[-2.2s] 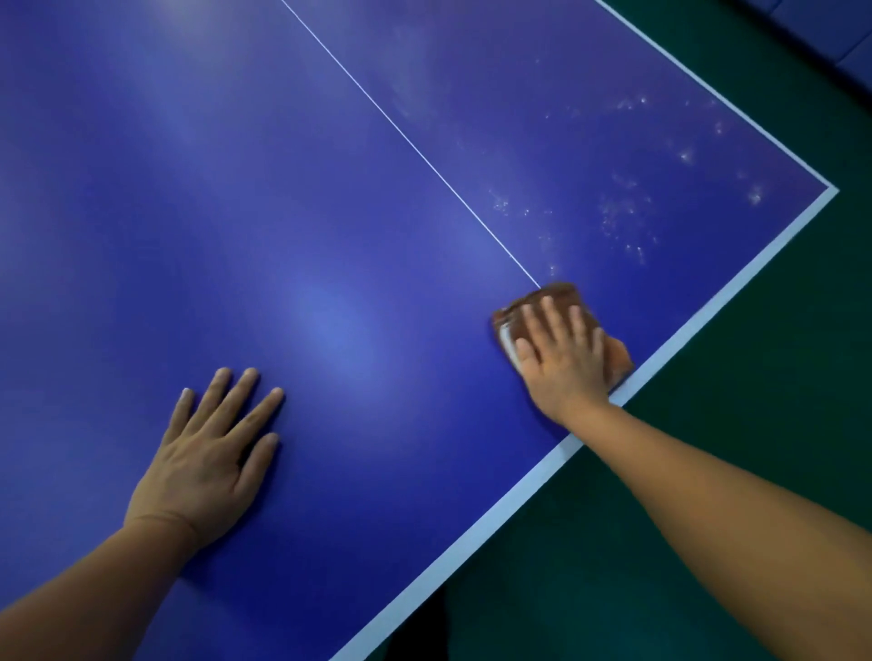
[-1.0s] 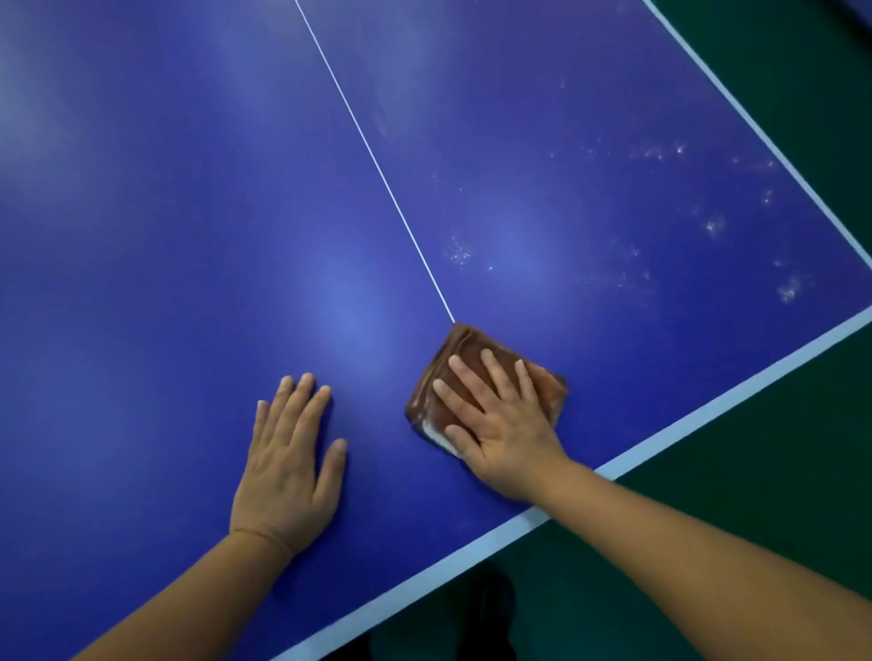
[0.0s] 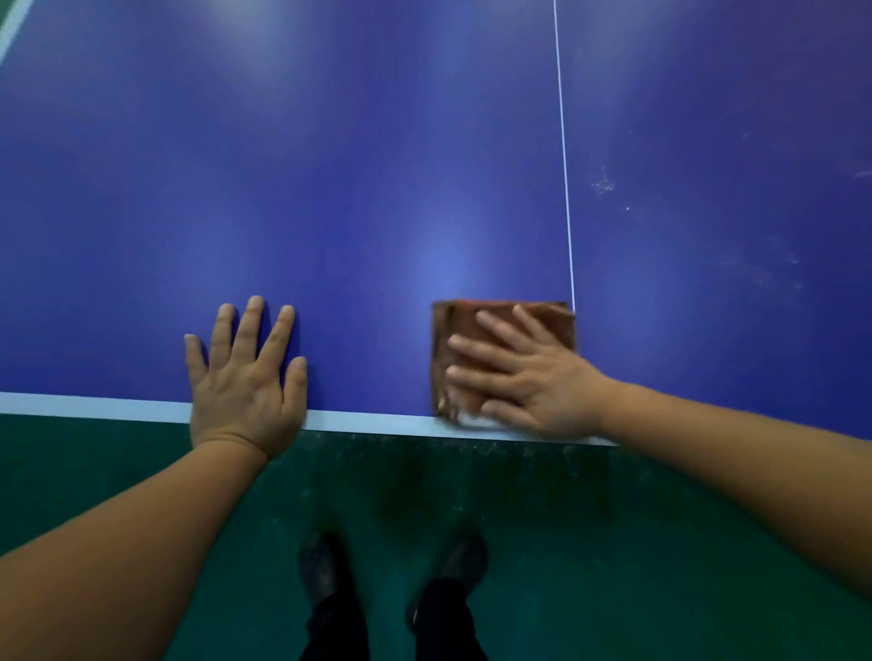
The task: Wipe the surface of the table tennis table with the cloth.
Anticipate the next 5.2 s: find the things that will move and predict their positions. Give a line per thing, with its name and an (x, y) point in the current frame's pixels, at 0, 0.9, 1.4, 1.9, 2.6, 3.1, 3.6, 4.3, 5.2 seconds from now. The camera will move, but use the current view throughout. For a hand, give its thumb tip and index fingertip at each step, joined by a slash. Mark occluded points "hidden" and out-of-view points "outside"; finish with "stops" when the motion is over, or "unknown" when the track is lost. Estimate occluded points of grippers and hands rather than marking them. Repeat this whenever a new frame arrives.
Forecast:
brown folded cloth: (501, 363) (620, 348) (672, 369) (710, 356) (552, 228) (627, 205) (747, 264) (652, 325) (609, 267)
left hand: (297, 359)/(279, 311) (299, 358)/(281, 311) (453, 348)/(435, 307) (497, 288)/(473, 248) (489, 289)/(466, 257) (487, 290)/(465, 257) (492, 288)/(466, 252) (501, 289)/(469, 252) (459, 287)/(427, 256)
right hand: (482, 403)/(453, 367) (579, 322)/(605, 291) (630, 341)/(654, 313) (660, 343)/(675, 313) (521, 250)/(503, 219) (587, 202)/(593, 171) (708, 246)/(726, 226) (611, 339)/(607, 300) (579, 293)/(561, 260)

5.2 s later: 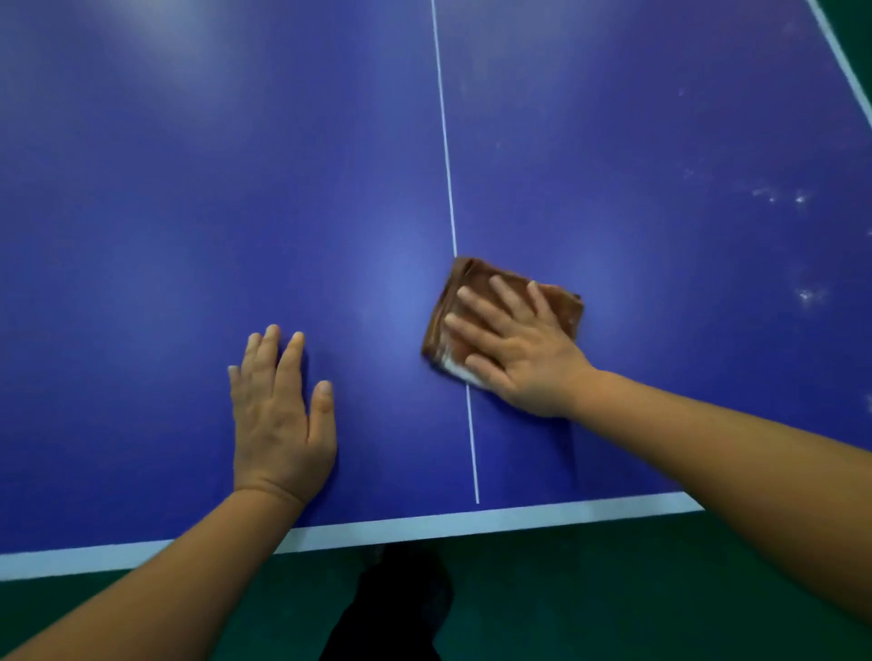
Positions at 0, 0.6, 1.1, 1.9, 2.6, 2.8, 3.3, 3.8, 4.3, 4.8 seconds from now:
brown folded cloth: (500, 326) (464, 438) (397, 396) (659, 429) outside (784, 419) (760, 400) (557, 345) (559, 356) (739, 437)
left hand: (321, 381)/(292, 339) (269, 412)/(242, 375) (270, 415)/(243, 373) (295, 425)/(273, 385) (619, 466)/(592, 419) (644, 472)/(613, 424) (652, 476)/(618, 425) (424, 560)/(370, 511) (424, 569)/(368, 516) (461, 585)/(417, 523)
right hand: (469, 359)/(452, 320) (474, 484)/(426, 467) (340, 436)/(334, 385) (599, 428)/(621, 378) outside (734, 424)/(731, 381) (708, 402)/(707, 361) (505, 366)/(498, 315) (509, 381)/(497, 330) (687, 441)/(687, 387)

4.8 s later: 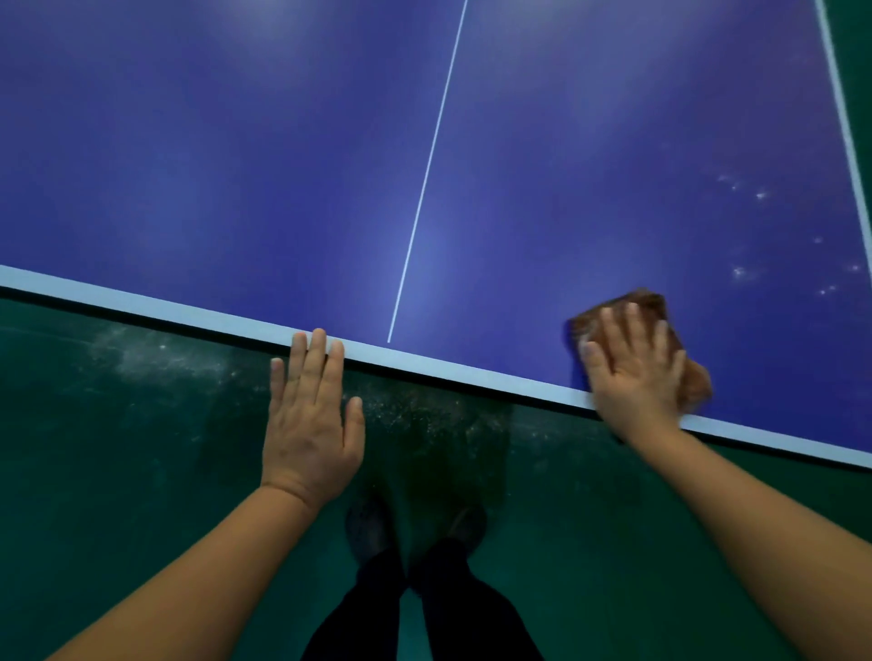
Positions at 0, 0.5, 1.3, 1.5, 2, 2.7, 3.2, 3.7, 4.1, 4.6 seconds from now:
brown folded cloth: (635, 354) (669, 360) outside outside outside outside (702, 266) outside outside outside
left hand: (353, 397)/(330, 340) (561, 394)/(549, 349) (697, 387)/(666, 337) (695, 385)/(661, 340) (696, 384)/(664, 337) (697, 386)/(660, 343) (705, 374)/(660, 331) (700, 378)/(644, 347) (701, 379)/(646, 343) (686, 385)/(646, 341)
right hand: (589, 345)/(607, 312) (625, 354)/(637, 317) (830, 402)/(837, 374) (838, 355)/(841, 326) (862, 367)/(858, 336) (840, 379)/(843, 350) (673, 272)/(667, 237) (849, 294)/(856, 275) (839, 294)/(843, 270) (841, 401)/(841, 368)

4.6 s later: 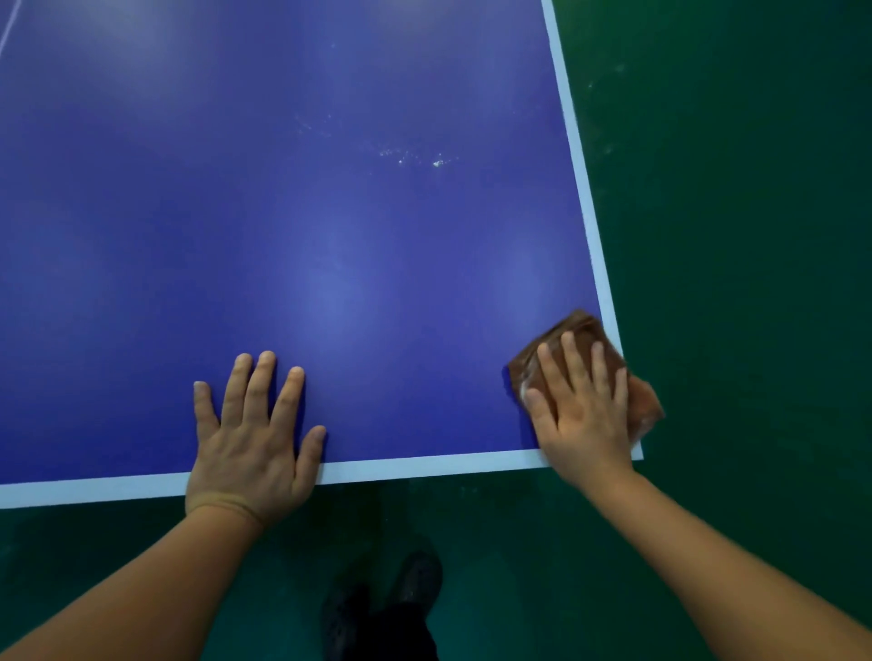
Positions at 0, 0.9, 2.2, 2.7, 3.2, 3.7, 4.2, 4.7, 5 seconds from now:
brown folded cloth: (582, 382) (550, 186) (531, 140) (539, 152) (535, 188) (503, 191) (576, 226) (446, 230) (532, 243)
left hand: (315, 426)/(284, 376) (433, 293)/(373, 288) (423, 298)/(364, 303) (481, 354)/(432, 390) (478, 359)/(430, 387) (483, 354)/(432, 385) stops
right hand: (531, 392)/(544, 348) (514, 203)/(505, 168) (521, 176)/(486, 155) (554, 194)/(514, 193) (563, 227)/(525, 233) (530, 228)/(487, 237) (600, 245)/(590, 267) (444, 256)/(399, 260) (533, 267)/(494, 284)

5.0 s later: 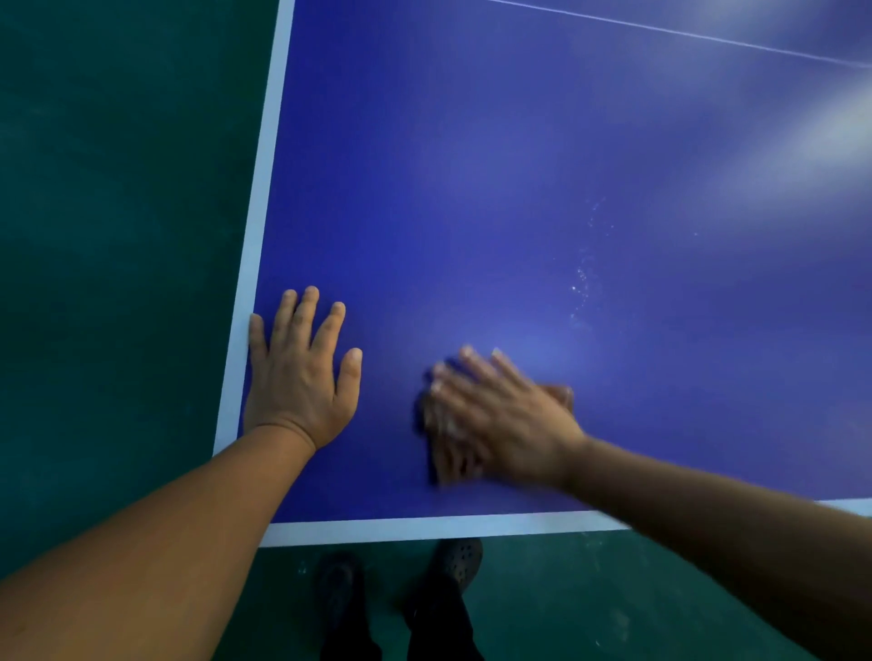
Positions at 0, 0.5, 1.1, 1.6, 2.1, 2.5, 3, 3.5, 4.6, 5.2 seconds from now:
brown folded cloth: (490, 429) (558, 446) (631, 423) (549, 435) (549, 270) (619, 130) (627, 101) (566, 45) (512, 34) (444, 194)
left hand: (352, 348)/(330, 305) (355, 351)/(330, 305) (358, 352)/(331, 304) (357, 352)/(332, 306) (419, 273)/(395, 247) (490, 182)/(455, 162) (498, 187)/(480, 172) (492, 188)/(477, 172) (430, 195)/(410, 167) (367, 245)/(339, 230)
right hand: (461, 428)/(440, 382) (523, 428)/(540, 380) (627, 391)/(680, 374) (520, 428)/(520, 379) (525, 264)/(512, 228) (604, 113)/(605, 82) (606, 94)/(620, 60) (543, 37)/(568, 6) (495, 21)/outside (445, 207)/(410, 185)

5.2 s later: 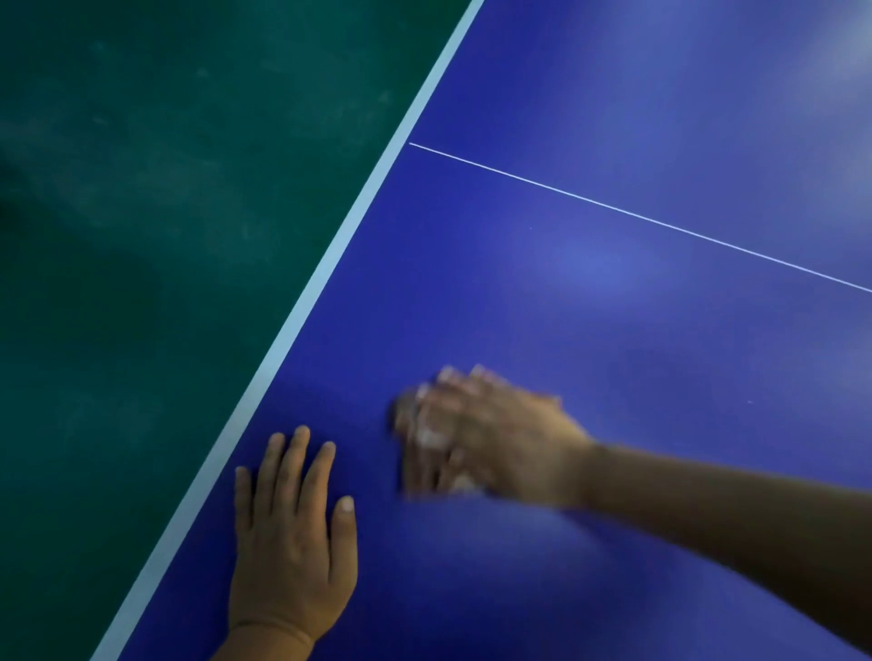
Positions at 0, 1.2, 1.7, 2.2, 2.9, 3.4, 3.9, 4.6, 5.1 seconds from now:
brown folded cloth: (466, 439) (466, 478) (434, 484) (507, 336) (770, 320) (798, 304) (684, 350) outside outside
left hand: (340, 496)/(326, 449) (345, 496)/(325, 450) (339, 493)/(312, 435) (343, 494)/(323, 448) (344, 495)/(323, 446) (347, 493)/(326, 444) (346, 495)/(324, 445) (280, 619)/(289, 545) outside
right hand: (462, 459)/(430, 413) (459, 509)/(422, 465) (427, 518)/(386, 475) (478, 348)/(467, 299) (739, 305)/(747, 296) (781, 289)/(810, 280) (660, 350)/(667, 307) outside outside

